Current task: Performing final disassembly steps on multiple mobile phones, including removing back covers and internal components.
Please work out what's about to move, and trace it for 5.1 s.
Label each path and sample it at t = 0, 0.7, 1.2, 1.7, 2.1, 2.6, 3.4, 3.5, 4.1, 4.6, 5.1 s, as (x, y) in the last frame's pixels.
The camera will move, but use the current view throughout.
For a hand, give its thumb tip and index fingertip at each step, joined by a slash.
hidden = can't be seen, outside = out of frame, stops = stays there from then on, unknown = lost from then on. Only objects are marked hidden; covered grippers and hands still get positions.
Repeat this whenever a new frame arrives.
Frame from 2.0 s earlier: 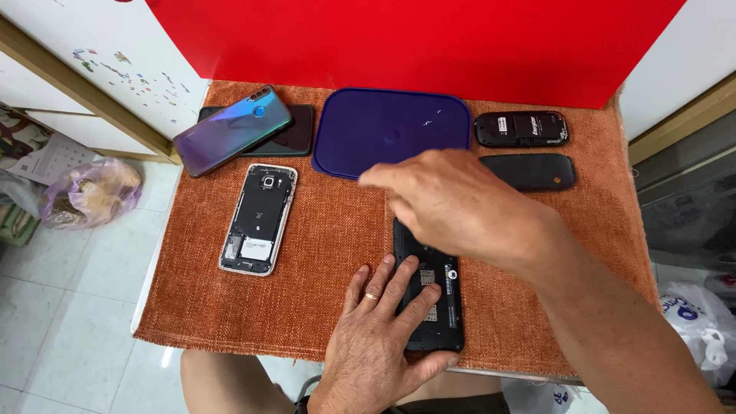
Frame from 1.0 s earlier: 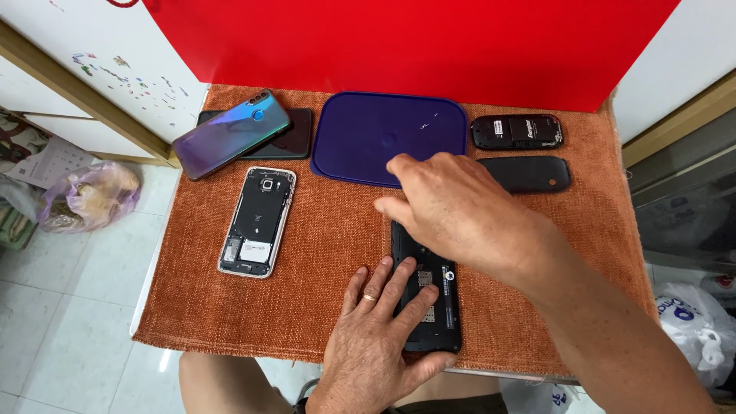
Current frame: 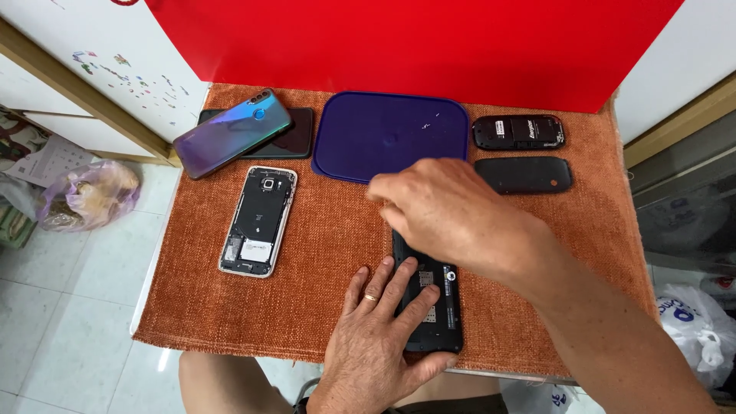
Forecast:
left hand: (456, 357)/(436, 288) (457, 358)/(436, 288) (455, 358)/(436, 287) (456, 357)/(435, 288) (455, 357)/(436, 286) (461, 373)/(441, 288) (460, 369)/(438, 287) (458, 365)/(438, 291) (454, 360)/(438, 291) stops
right hand: (388, 207)/(381, 211) (406, 204)/(383, 202) (403, 208)/(395, 221) (391, 202)/(386, 197) (392, 217)/(379, 187) (396, 205)/(360, 197) (390, 210)/(374, 205) (397, 206)/(370, 195) (390, 201)/(375, 190) (395, 217)/(358, 192) (388, 199)/(370, 188)

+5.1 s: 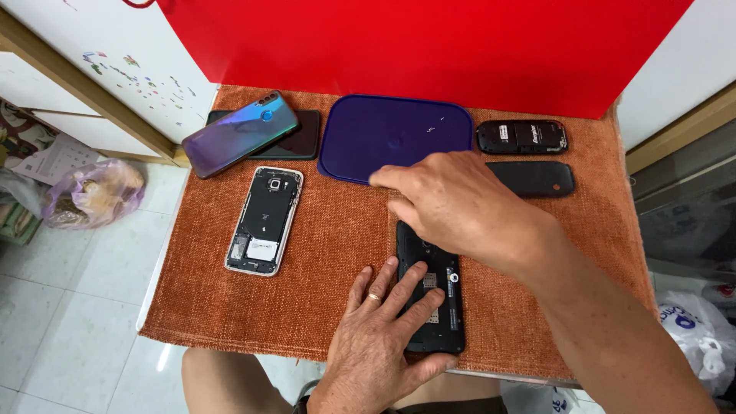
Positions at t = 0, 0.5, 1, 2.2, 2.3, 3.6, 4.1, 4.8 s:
right hand: (394, 200)/(375, 189) (401, 212)/(357, 201) (396, 209)/(368, 190) (400, 205)/(375, 191) (399, 206)/(364, 190) (403, 208)/(379, 164) (414, 207)/(379, 167) (406, 205)/(382, 163)

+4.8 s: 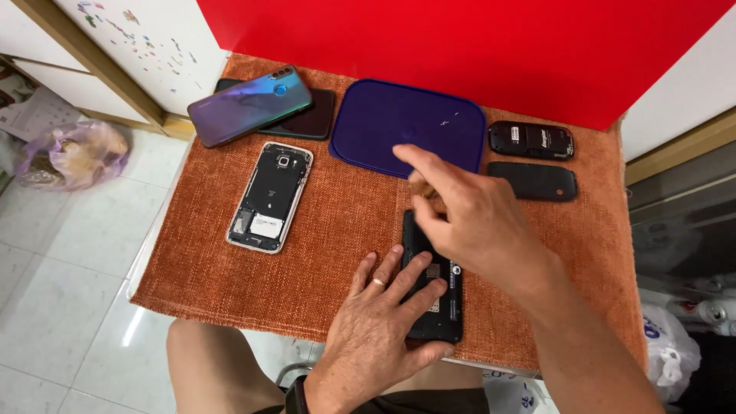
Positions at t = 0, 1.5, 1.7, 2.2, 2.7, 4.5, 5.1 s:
right hand: (418, 196)/(400, 151) (424, 190)/(401, 151) (410, 186)/(411, 151) (414, 192)/(405, 147) (418, 193)/(406, 147) (418, 192)/(416, 141) (419, 190)/(413, 142)

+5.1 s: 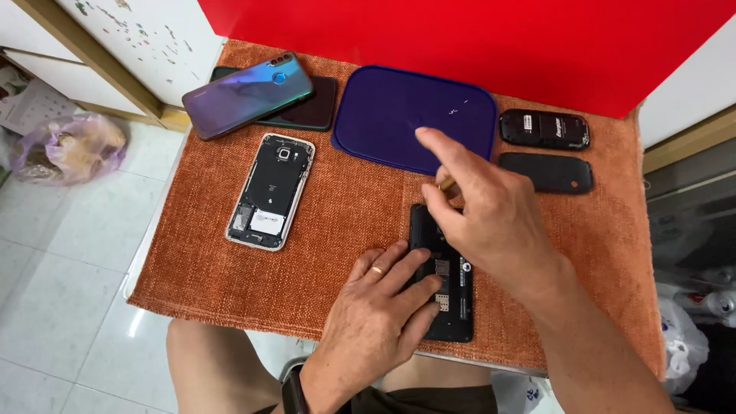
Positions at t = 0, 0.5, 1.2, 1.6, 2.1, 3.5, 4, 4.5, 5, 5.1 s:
left hand: (437, 303)/(439, 281) (439, 309)/(438, 275) (441, 310)/(439, 265) stops
right hand: (428, 184)/(422, 132) (429, 188)/(415, 140) (426, 186)/(403, 143) (417, 178)/(417, 145) (408, 187)/(431, 141) (425, 190)/(412, 145) (427, 189)/(405, 147) (419, 191)/(411, 144) (419, 193)/(414, 141) (425, 195)/(411, 140)

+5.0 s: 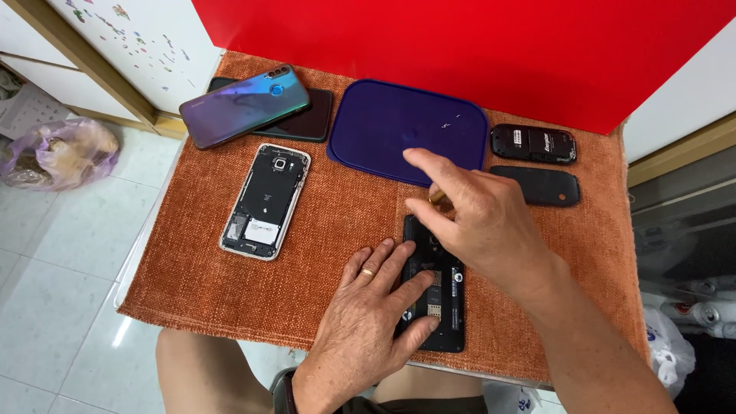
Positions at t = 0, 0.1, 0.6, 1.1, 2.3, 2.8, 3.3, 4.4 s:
right hand: (413, 204)/(408, 154) (419, 206)/(406, 152) (412, 204)/(409, 155) (420, 203)/(399, 160) (413, 212)/(404, 156) (418, 205)/(426, 142) (425, 199)/(411, 150) (426, 195)/(415, 171)

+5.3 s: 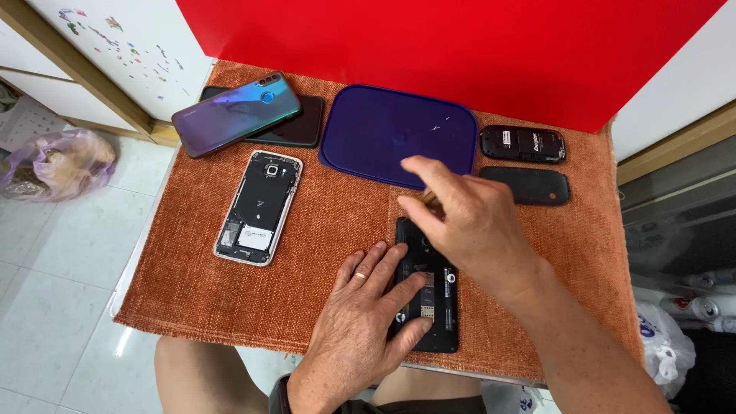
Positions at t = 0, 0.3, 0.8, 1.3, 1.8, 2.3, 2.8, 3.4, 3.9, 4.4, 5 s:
small brass screwdriver: (430, 199) (423, 201) (425, 199) (419, 205) (428, 201) (430, 197) (419, 205) (426, 202) (416, 209) stops
left hand: (430, 321)/(425, 276) (430, 321)/(425, 276) (430, 322)/(424, 277) (430, 321)/(425, 276) (431, 320)/(425, 275) (431, 321)/(425, 276) (431, 321)/(424, 276) (430, 320)/(424, 275) (431, 321)/(425, 276) (431, 321)/(425, 276) (445, 335)/(425, 274)
right hand: (402, 202)/(402, 165) (409, 204)/(395, 165) (403, 206)/(396, 154) (405, 213)/(394, 151) (402, 201)/(408, 150) (401, 202)/(403, 148) (407, 207)/(389, 158) (400, 205)/(398, 156) (411, 208)/(386, 166) stops

